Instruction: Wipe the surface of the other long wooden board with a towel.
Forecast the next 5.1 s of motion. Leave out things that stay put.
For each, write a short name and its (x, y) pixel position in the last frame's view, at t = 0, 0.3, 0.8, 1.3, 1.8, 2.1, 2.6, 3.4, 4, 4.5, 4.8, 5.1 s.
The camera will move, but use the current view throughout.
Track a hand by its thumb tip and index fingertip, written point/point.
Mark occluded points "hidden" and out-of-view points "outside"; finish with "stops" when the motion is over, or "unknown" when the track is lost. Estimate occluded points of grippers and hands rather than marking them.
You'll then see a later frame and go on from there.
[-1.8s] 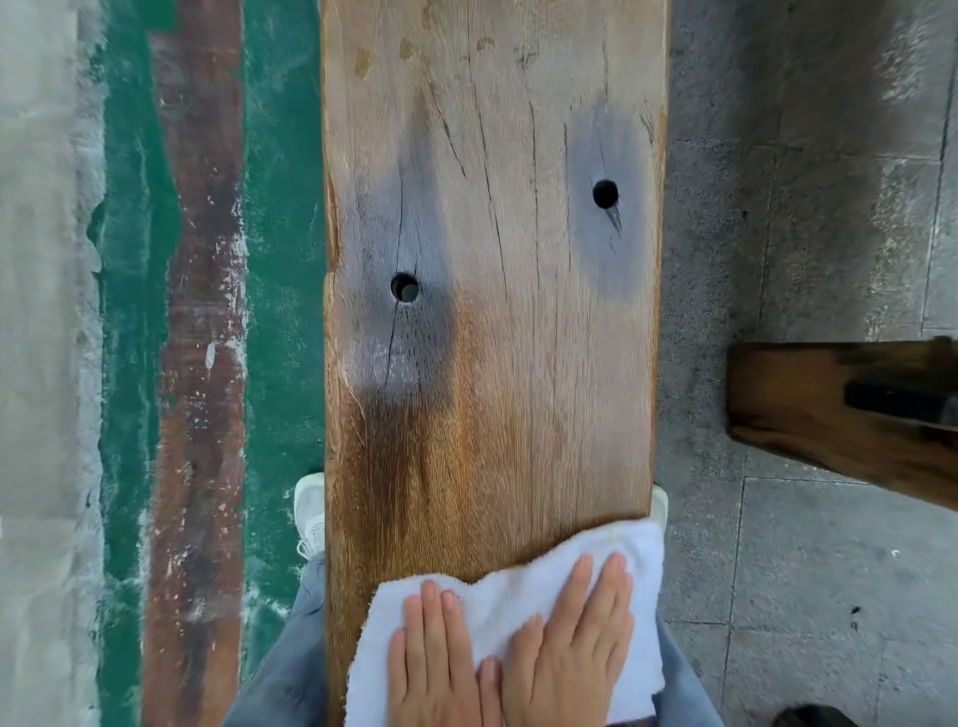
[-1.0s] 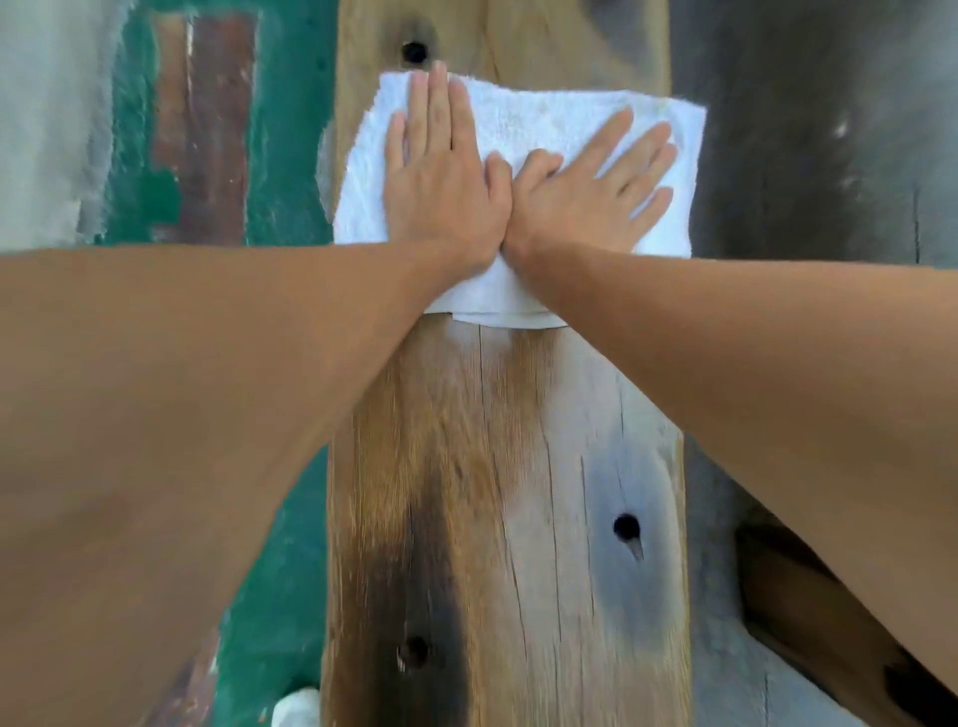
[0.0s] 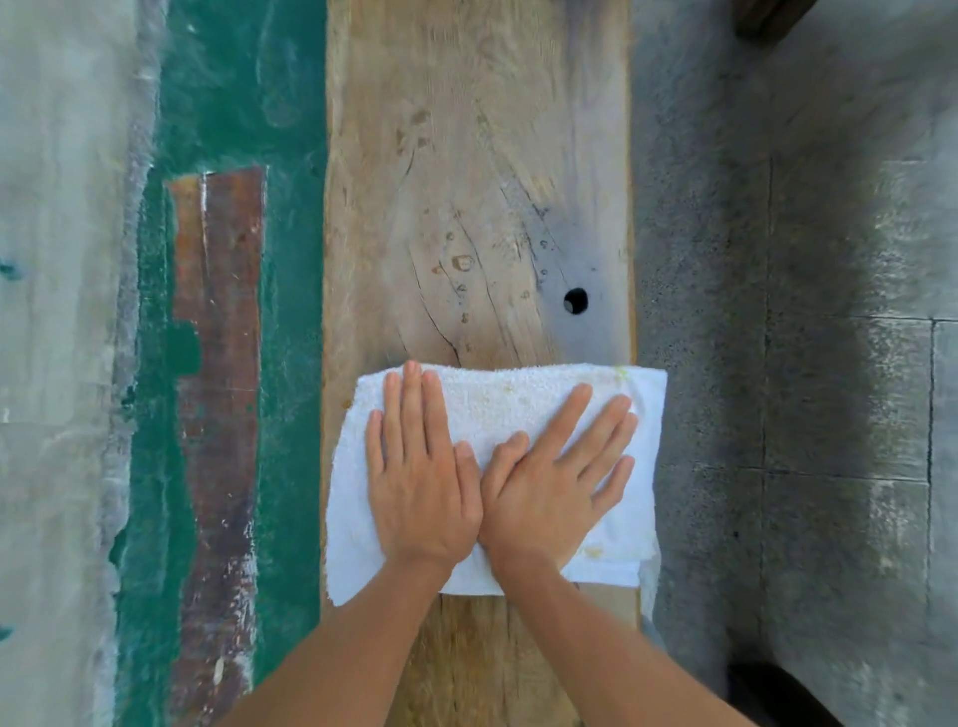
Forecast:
white towel: (494, 477) (493, 474) (495, 476) (484, 635) (491, 190) (488, 365) (488, 446) (488, 491) (486, 6) outside outside outside
left hand: (452, 441)/(417, 378) (451, 441)/(417, 377) (457, 443)/(424, 381) (450, 616)/(412, 548) (447, 156)/(407, 92) (456, 354)/(418, 295) (461, 426)/(445, 357) (488, 485)/(454, 419) outside outside outside outside
right hand: (534, 439)/(595, 398) (533, 442)/(594, 401) (535, 446)/(591, 408) (514, 620)/(565, 572) (515, 154)/(586, 127) (506, 348)/(551, 295) (506, 429)/(541, 378) (505, 490)/(537, 450) outside outside outside outside

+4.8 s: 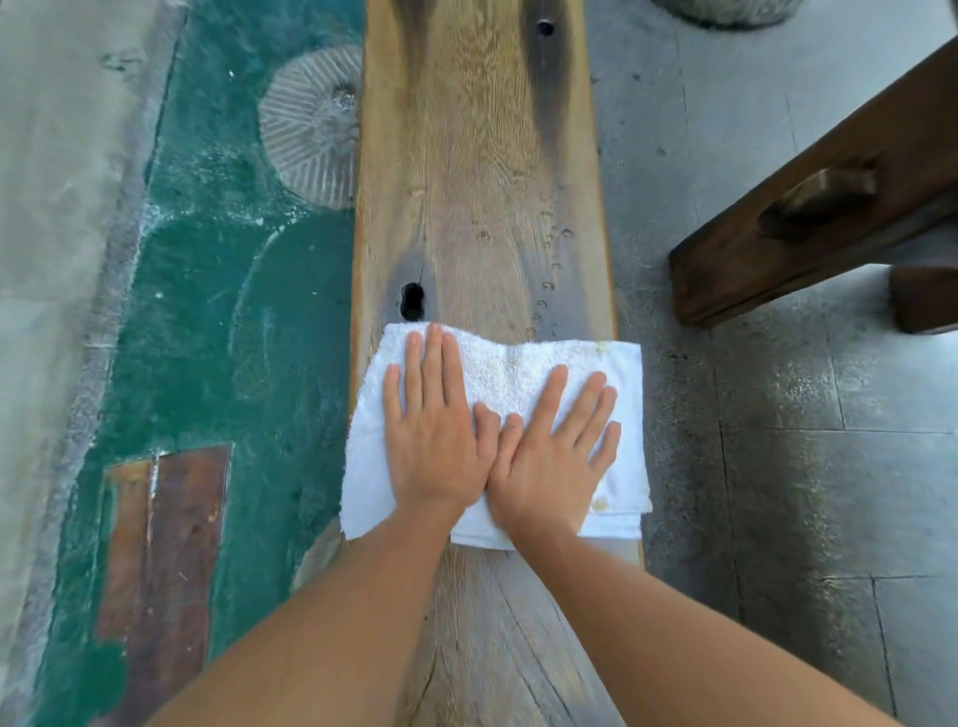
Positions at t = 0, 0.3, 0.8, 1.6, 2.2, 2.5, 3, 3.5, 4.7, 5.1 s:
white towel: (497, 438) (501, 441) (508, 437) (504, 480) (492, 259) (489, 370) (473, 22) (476, 10) (477, 11) outside
left hand: (474, 406)/(438, 340) (471, 409)/(439, 343) (473, 409)/(439, 347) (464, 462)/(432, 400) (466, 246)/(432, 195) (471, 357)/(450, 294) outside outside (447, 7)/outside outside
right hand: (524, 421)/(568, 379) (524, 421)/(570, 380) (525, 427)/(568, 385) (542, 452)/(572, 402) (523, 237)/(539, 192) (520, 354)/(537, 313) outside outside (495, 16)/outside outside

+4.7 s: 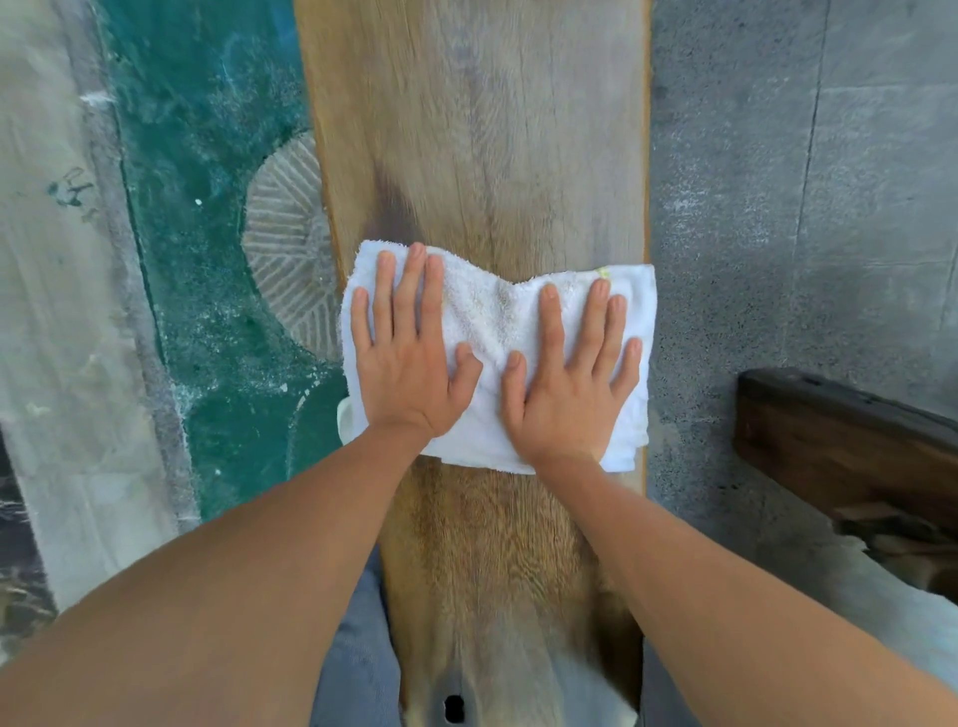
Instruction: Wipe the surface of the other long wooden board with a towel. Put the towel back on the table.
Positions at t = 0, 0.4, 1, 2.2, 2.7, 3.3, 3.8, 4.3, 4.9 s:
white towel: (497, 363) (497, 281) (496, 254) (495, 302) (497, 332) (606, 390) outside outside outside
left hand: (457, 343)/(420, 261) (456, 266)/(417, 176) (449, 273)/(409, 211) (460, 318)/(434, 251) (444, 335)/(412, 270) (473, 360)/(508, 363) unknown
right hand: (521, 352)/(562, 294) (522, 245)/(552, 179) (511, 223)/(533, 152) (539, 339)/(556, 275) (592, 277)/(642, 195) (857, 606)/(884, 614) unknown

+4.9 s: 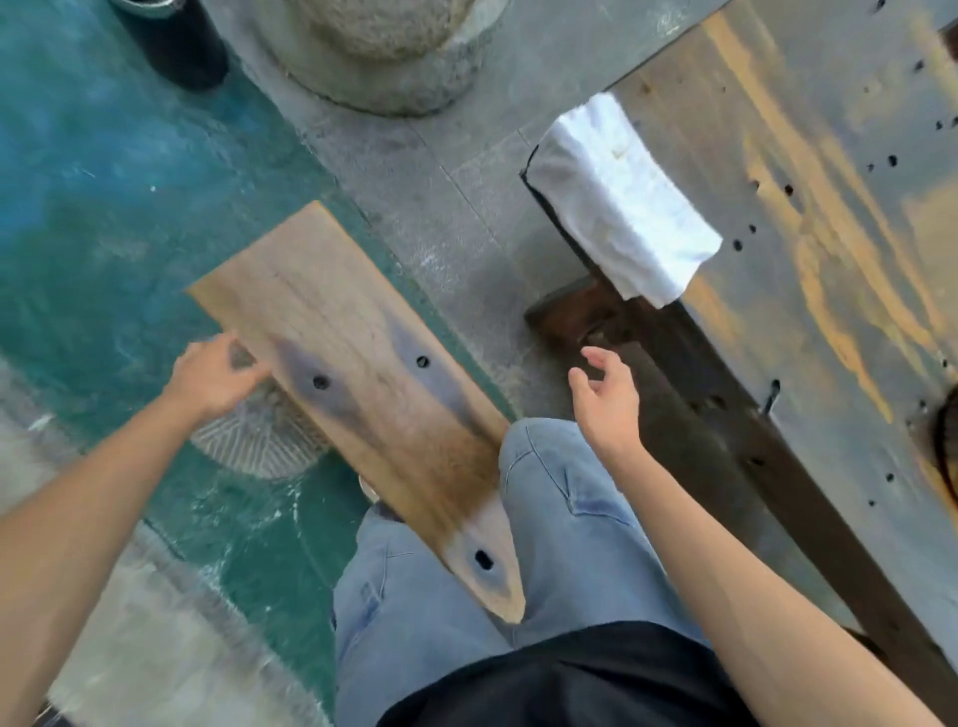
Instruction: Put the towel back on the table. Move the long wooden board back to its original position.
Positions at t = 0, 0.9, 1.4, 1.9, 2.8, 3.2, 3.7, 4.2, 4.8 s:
left hand: (265, 371)/(235, 345) (623, 534)/(613, 502) outside outside outside outside outside outside outside
right hand: (579, 369)/(586, 352) (760, 698)/(751, 672) outside outside outside outside outside outside outside

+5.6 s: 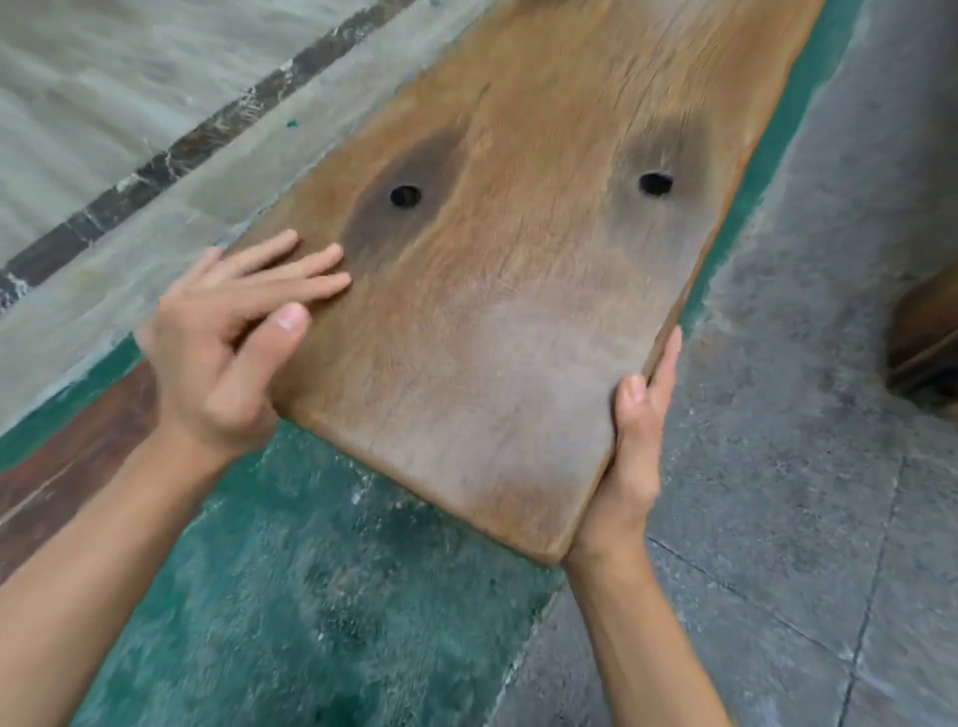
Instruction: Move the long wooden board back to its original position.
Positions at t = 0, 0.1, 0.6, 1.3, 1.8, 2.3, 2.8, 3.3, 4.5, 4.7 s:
long wooden board bench with holes: (531, 225) (509, 252) (398, 123) outside outside outside (402, 73) (403, 109) (431, 139) (406, 54)
left hand: (304, 308)/(340, 267) (285, 308)/(320, 271) (183, 243)/(221, 215) (210, 236)/(208, 166) (195, 270)/(203, 162) (205, 283)/(212, 161) (213, 287)/(218, 163) (238, 289)/(222, 173) unknown
right hand: (626, 369)/(676, 327) (594, 358)/(652, 316) (414, 310)/(491, 266) (413, 302)/(487, 252) (317, 288)/(487, 292) (329, 295)/(472, 292) (346, 311)/(484, 304) (430, 270)/(458, 350) (328, 376)/(360, 474) (308, 373)/(356, 469)

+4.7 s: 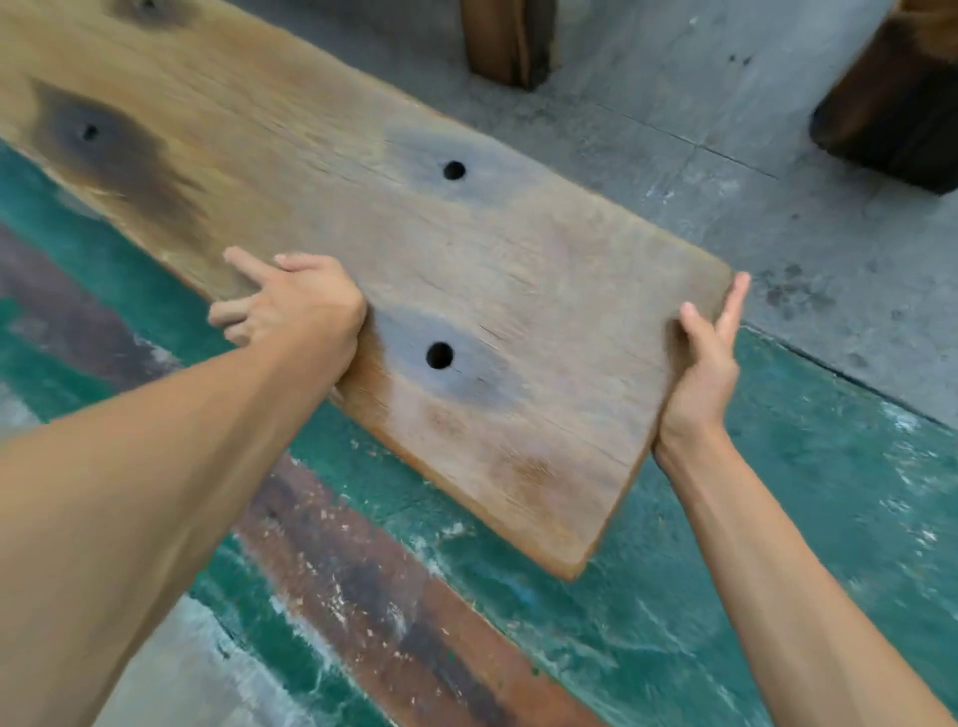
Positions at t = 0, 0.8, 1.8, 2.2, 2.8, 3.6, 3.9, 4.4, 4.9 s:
long wooden board bench with holes: (344, 217) (263, 288) (368, 275) (428, 208) (423, 211) (376, 237) (325, 245) (298, 253) outside
left hand: (274, 264)/(217, 261) (309, 278)/(252, 256) (303, 265)/(259, 252) (315, 185)/(263, 169) (283, 205)/(249, 203) (307, 224)/(270, 214) (338, 248)/(283, 241) (350, 270)/(297, 253) (760, 463)/(825, 365)
right hand: (674, 312)/(736, 282) (683, 308)/(737, 245) (675, 308)/(750, 258) (705, 262)/(770, 211) (695, 264)/(772, 222) (687, 270)/(764, 222) (680, 274)/(767, 230) (672, 273)/(760, 235) (803, 342)/(816, 289)

